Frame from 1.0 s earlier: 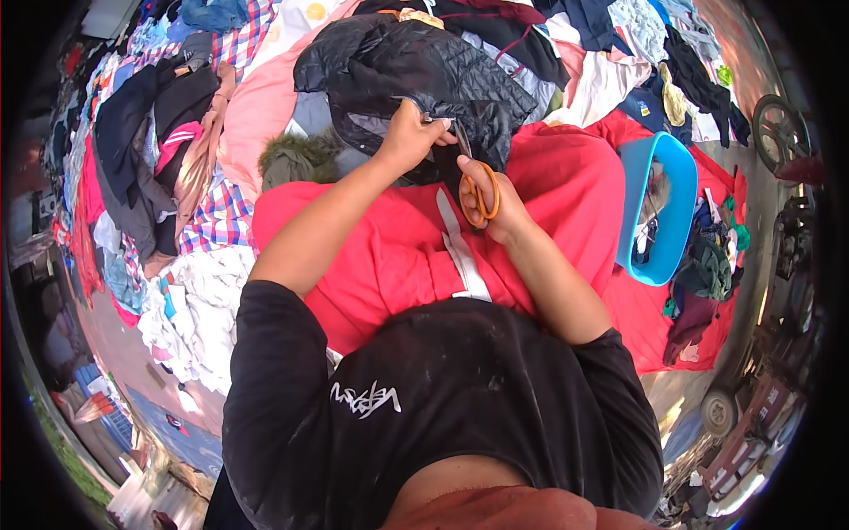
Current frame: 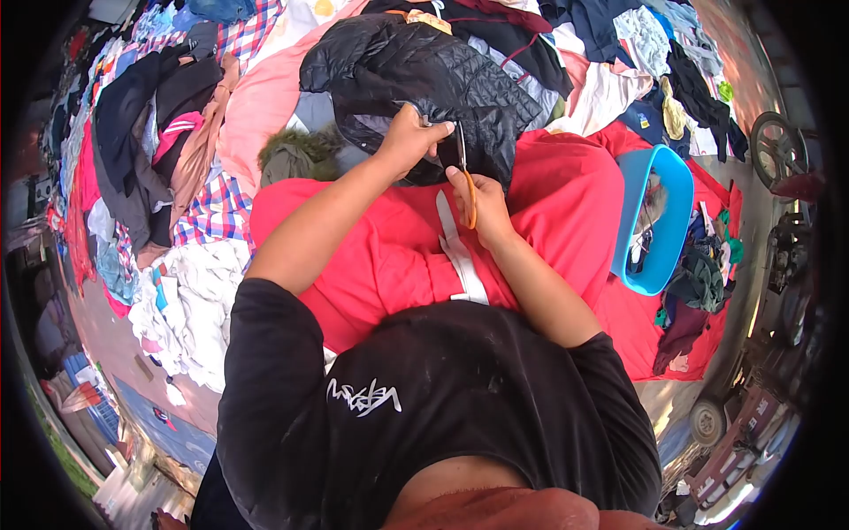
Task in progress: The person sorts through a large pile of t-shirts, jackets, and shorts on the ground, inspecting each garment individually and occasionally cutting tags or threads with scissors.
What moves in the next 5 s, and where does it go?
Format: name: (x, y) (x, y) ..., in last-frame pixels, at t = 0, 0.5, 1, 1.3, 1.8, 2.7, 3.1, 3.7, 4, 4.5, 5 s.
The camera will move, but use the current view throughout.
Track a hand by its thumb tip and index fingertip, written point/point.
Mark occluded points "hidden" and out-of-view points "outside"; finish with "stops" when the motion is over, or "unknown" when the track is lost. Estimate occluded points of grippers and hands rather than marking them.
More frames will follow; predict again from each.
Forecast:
orange-handled scissors: (466, 174) (461, 177) (466, 175) (465, 174) (462, 177) (461, 183) (459, 181) (466, 185) (456, 188) stops
left hand: (451, 128)/(439, 118) (448, 124)/(434, 112) (448, 127)/(435, 114) (445, 133)/(436, 119) (439, 136)/(433, 124) (441, 135)/(435, 125) (435, 138)/(433, 125) (427, 140)/(425, 121) (425, 142)/(423, 123) stops
right hand: (451, 167)/(459, 194) (448, 169)/(453, 200) (458, 165)/(461, 200) (454, 164)/(456, 198) (447, 173)/(462, 201) (445, 179)/(456, 206) (444, 180)/(453, 205) (452, 185)/(461, 214) (443, 190)/(454, 217) (449, 193)/(464, 218) (449, 190)/(466, 217)

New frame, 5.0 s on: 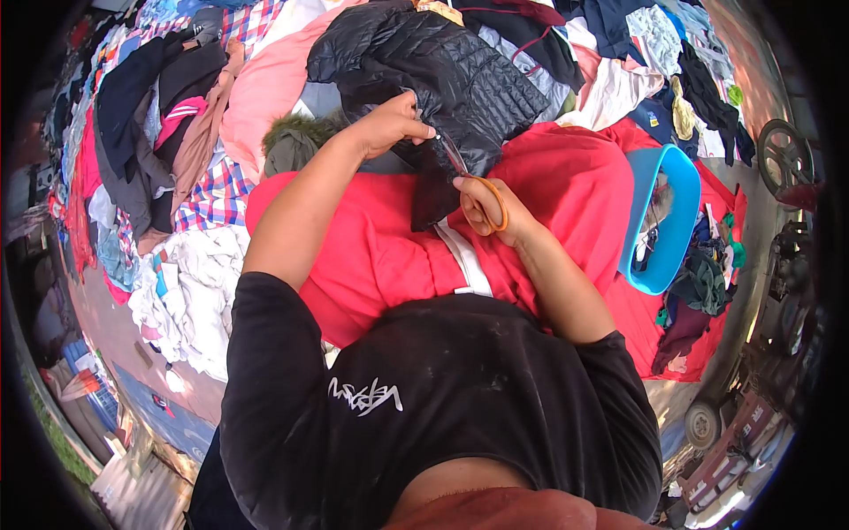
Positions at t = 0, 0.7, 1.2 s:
orange-handled scissors: (470, 176) (555, 57) (645, 153)
left hand: (432, 133)/(430, 114) (380, 100)/(356, 91) (378, 107)/(378, 111)
right hand: (459, 180)/(475, 208) (538, 52)/(541, 81) (635, 148)/(630, 162)

